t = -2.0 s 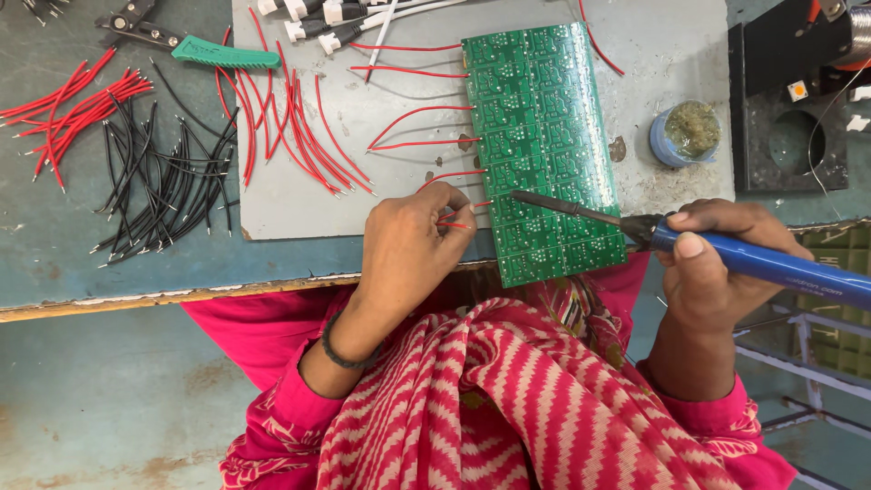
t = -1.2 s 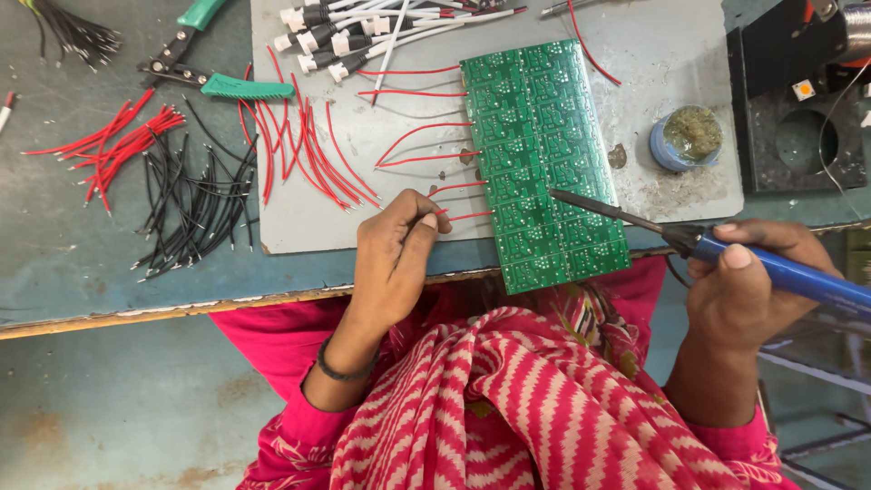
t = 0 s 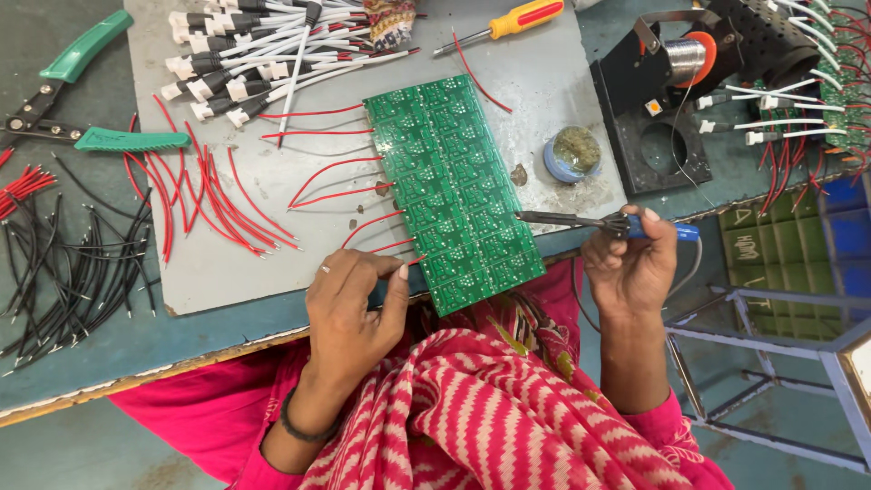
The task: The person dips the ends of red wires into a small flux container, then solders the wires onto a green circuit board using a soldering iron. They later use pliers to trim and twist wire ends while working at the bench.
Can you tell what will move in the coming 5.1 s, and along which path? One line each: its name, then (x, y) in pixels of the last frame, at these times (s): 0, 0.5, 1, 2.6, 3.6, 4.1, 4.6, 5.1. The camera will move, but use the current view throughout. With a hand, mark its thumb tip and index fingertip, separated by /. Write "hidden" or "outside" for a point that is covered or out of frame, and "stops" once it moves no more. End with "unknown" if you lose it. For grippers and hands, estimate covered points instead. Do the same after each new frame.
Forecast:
blue soldering iron: (637, 227) (643, 232) (697, 226) (792, 309) (783, 289) (801, 291) (746, 259) (677, 236)
single red wire: (408, 264) (403, 268) (408, 272) (732, 191) (432, 209) (397, 223) (377, 264) (385, 253)
left hand: (401, 268)/(394, 269) (400, 269)/(391, 268) (402, 273)/(394, 274) (717, 189)/(705, 181) (427, 213)/(418, 220) (387, 230)/(375, 235) (366, 267)/(363, 263) (387, 256)/(374, 250)
right hand: (651, 218)/(631, 213) (662, 227)/(640, 228) (733, 237)/(700, 224) (818, 321)/(797, 306) (809, 293)/(791, 282) (825, 288)/(795, 286) (770, 251)/(750, 252) (698, 231)/(677, 236)

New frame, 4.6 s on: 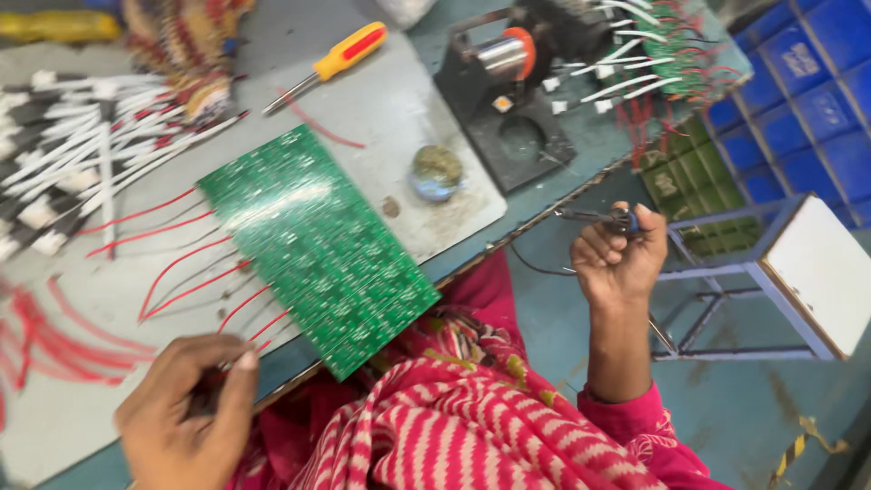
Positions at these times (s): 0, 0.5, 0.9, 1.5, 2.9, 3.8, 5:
blue soldering iron: (626, 222) (556, 220) (507, 250) (478, 292) (455, 308) (447, 329) (463, 302)
single red wire: (256, 350) (264, 336) (301, 343) (302, 340) (287, 348) stops
left hand: (244, 358)/(239, 355) (255, 344)/(238, 343) (286, 355)/(271, 354) stops
right hand: (643, 208)/(626, 215) (573, 211)/(556, 221) (525, 237)/(513, 244) (482, 287)/(484, 271) (452, 308)/(455, 287) (436, 332)/(441, 307) (461, 304)/(468, 280)

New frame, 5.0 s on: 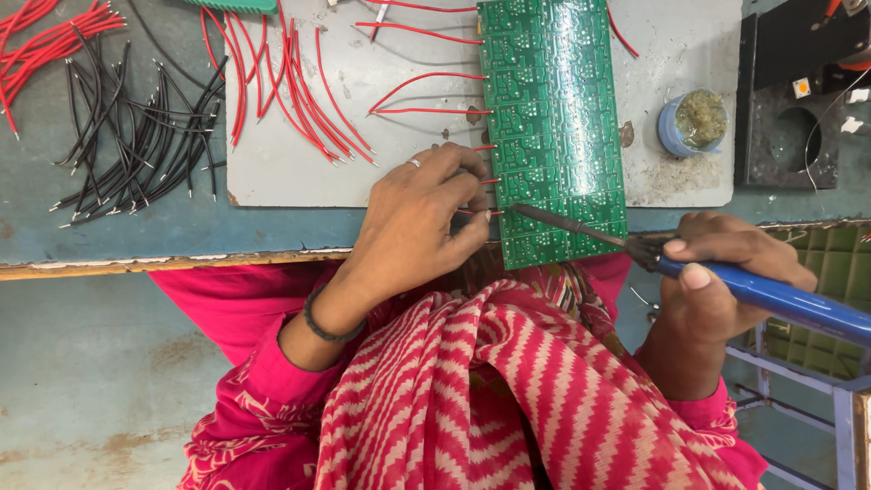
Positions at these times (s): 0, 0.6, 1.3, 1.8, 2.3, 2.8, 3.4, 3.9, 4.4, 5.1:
blue soldering iron: (687, 267) (701, 261) (604, 223) (655, 232) (671, 232) (685, 234) (697, 238) (690, 237) (696, 239) (763, 245)
single red wire: (476, 212) (477, 211) (474, 213) (445, 212) stops
bunch of red wires: (299, 98) (299, 98) (299, 98) (299, 98) (317, 92) (293, 58) (294, 56) (298, 61) (302, 35) (250, 30)
left hand: (479, 220)/(471, 207) (480, 220)/(470, 207) (484, 223)/(470, 213) (273, 89)/(223, 57) (351, 115)/(295, 69) (290, 102)/(282, 107) (264, 80)/(254, 88) (292, 85)/(264, 81) (272, 63)/(269, 74) (231, 51)/(235, 19)
right hand: (694, 267)/(700, 249) (716, 259)/(749, 241) (549, 253)/(582, 225) (622, 245)/(641, 237) (637, 242)/(657, 239) (649, 246)/(673, 240) (662, 249)/(687, 239) (652, 247)/(678, 242) (662, 249)/(687, 241) (729, 249)/(759, 240)

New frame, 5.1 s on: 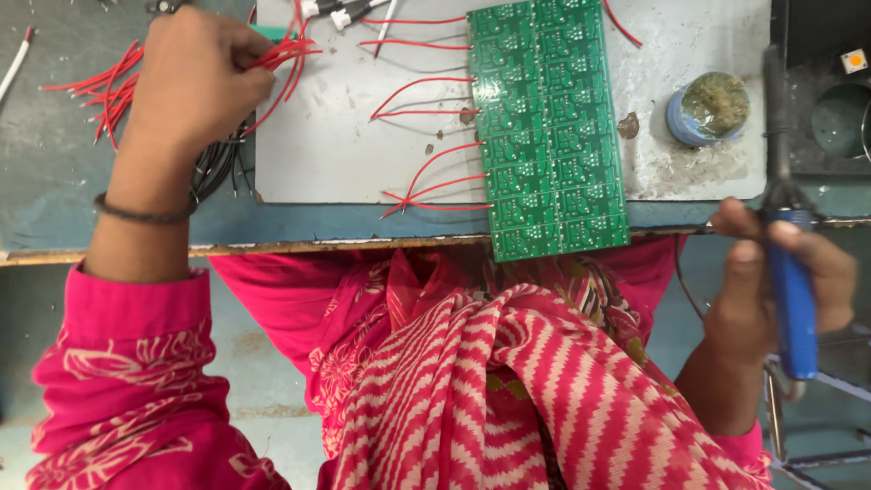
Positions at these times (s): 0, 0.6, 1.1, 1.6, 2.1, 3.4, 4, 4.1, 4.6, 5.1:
blue soldering iron: (787, 238) outside hidden hidden hidden hidden hidden hidden hidden hidden
bunch of red wires: (272, 57) (215, 41) (217, 51) (306, 83) (477, 199) (452, 168) (447, 182) (445, 184) (436, 186) (436, 193)
left hand: (258, 76)/(262, 50) (241, 36)/(248, 66) (225, 59)/(234, 75) (300, 109)/(317, 119) (458, 215)/(474, 242) (447, 206)/(453, 188) (446, 218)/(460, 201) (442, 218)/(459, 198) (439, 209)/(455, 199) (437, 210)/(450, 179)
right hand: (746, 244)/(784, 234) outside outside outside/(854, 163) (525, 196)/(487, 156) (448, 180)/(440, 163) (446, 205)/(445, 118) (447, 203)/(444, 127) (442, 196)/(424, 148) (459, 199)/(451, 131)

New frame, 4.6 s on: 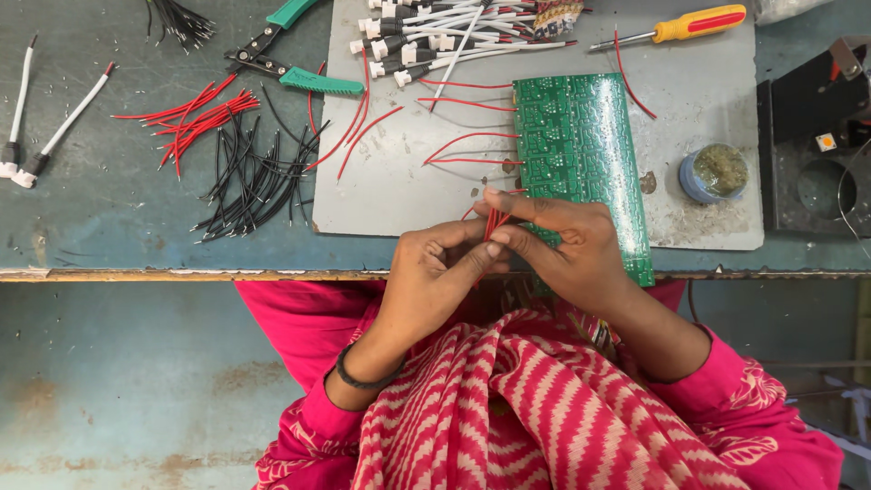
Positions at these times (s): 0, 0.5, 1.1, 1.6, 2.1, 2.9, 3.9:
bunch of red wires: (494, 225) (496, 230) (505, 238) (495, 243) (425, 266) (393, 277) (390, 283)
left hand: (494, 245)/(506, 237) (496, 246)/(506, 219) (498, 262)/(482, 190) (492, 263)/(501, 255) (423, 291)/(437, 276) (394, 295)/(398, 285) (389, 298)/(398, 286)
right hand: (500, 233)/(489, 191) (519, 237)/(512, 178) (512, 247)/(496, 240) (503, 245)/(484, 242) (428, 268)/(418, 231) (402, 282)/(392, 251) (398, 272)/(388, 253)

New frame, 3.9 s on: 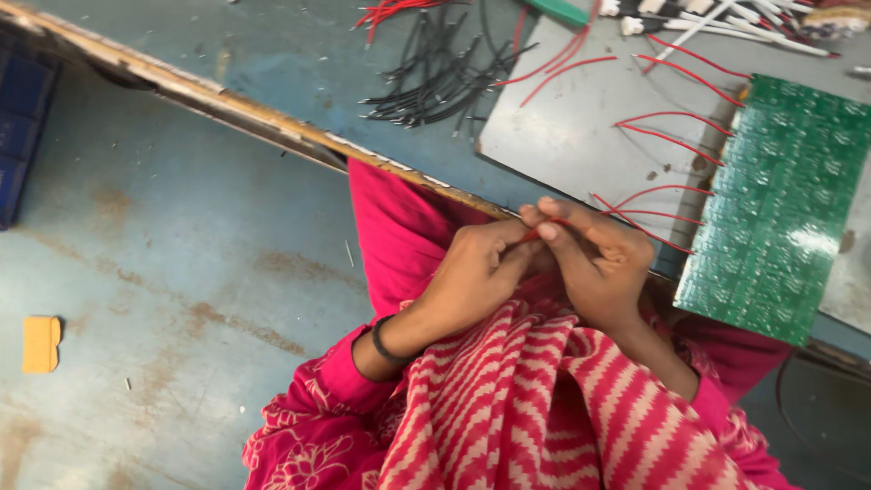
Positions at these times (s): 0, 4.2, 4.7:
bunch of red wires: (536, 231) hidden (411, 50)
left hand: (533, 245)/(543, 237) outside (390, 94)/(385, 84)
right hand: (548, 224)/(547, 200) (560, 224)/(549, 206) (407, 162)/(488, 33)

